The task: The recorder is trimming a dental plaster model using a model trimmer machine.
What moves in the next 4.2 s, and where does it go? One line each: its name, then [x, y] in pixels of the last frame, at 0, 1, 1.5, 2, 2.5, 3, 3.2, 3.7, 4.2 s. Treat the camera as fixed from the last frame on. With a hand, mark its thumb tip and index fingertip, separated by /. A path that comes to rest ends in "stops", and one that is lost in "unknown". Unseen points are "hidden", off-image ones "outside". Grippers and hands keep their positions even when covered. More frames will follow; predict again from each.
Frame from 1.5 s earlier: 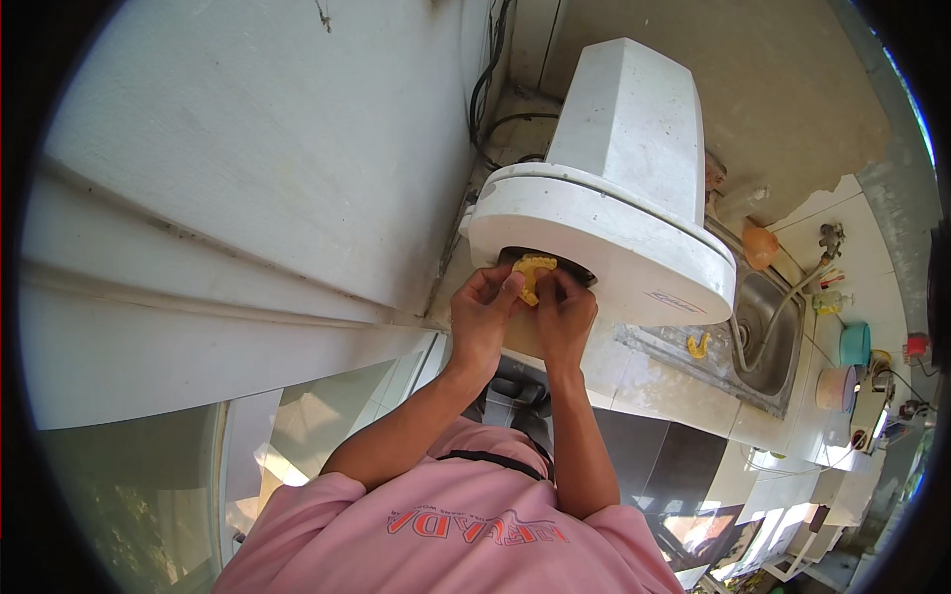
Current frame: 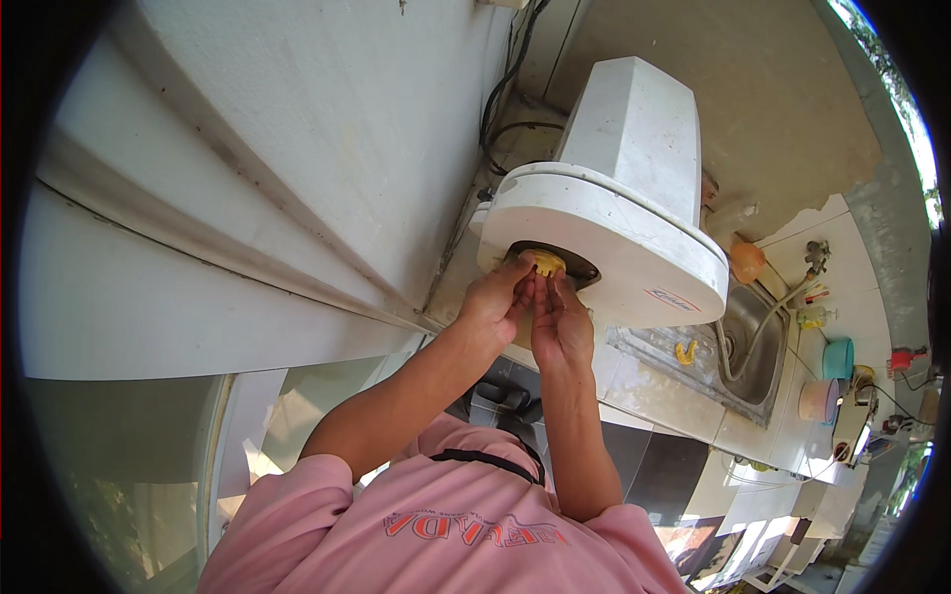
left hand: [528, 256]/[526, 258] [529, 266]/[530, 266] [526, 275]/[522, 268] [533, 264]/[528, 263] stops

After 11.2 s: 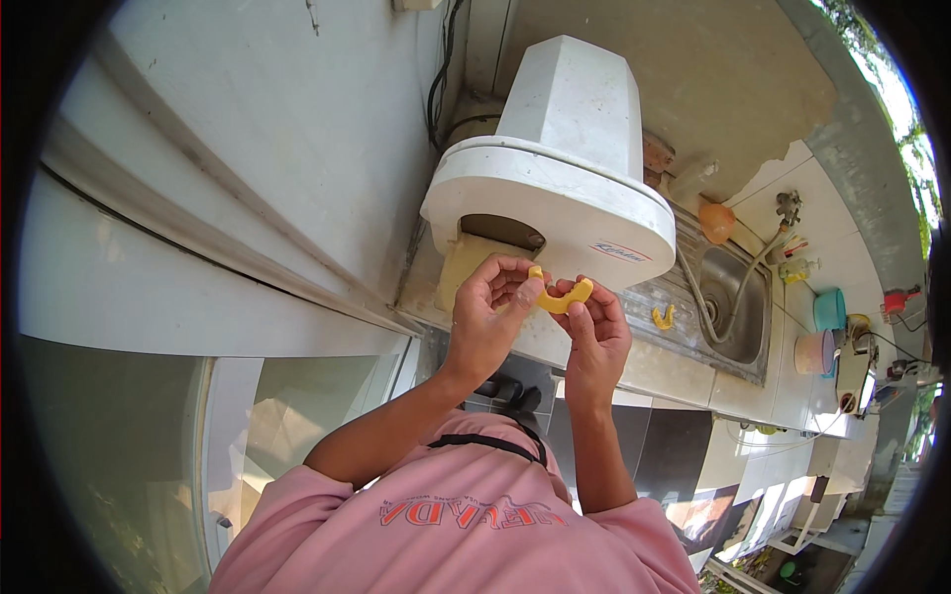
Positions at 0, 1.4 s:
yellow horseshoe-shaped dental plaster model: [559, 298] [599, 353]
left hand: [537, 280]/[531, 258] [439, 107]/[449, 119]
right hand: [581, 300]/[582, 280] [591, 488]/[592, 484]

